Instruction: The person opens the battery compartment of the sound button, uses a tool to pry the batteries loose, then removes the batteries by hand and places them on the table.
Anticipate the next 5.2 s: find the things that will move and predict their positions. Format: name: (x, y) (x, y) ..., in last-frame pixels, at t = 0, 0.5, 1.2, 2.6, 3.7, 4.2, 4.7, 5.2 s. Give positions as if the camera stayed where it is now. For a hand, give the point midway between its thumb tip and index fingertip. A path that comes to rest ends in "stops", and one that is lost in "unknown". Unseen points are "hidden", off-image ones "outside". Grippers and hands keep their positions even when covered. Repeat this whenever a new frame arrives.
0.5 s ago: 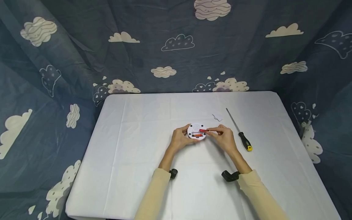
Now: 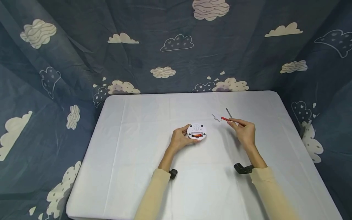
red battery: (225, 119) (254, 114) (263, 114) stops
right hand: (233, 120) (262, 115) (268, 116) (222, 117) (204, 135) stops

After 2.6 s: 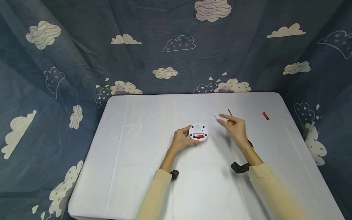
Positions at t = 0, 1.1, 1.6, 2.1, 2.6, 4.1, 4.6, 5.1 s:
red battery: (200, 136) (198, 137) (199, 136) (198, 135) (197, 133) (249, 113) (257, 116) (256, 116)
right hand: (224, 117) (205, 135) (205, 135) (204, 134) (205, 133) (257, 114) (265, 117) (262, 118)

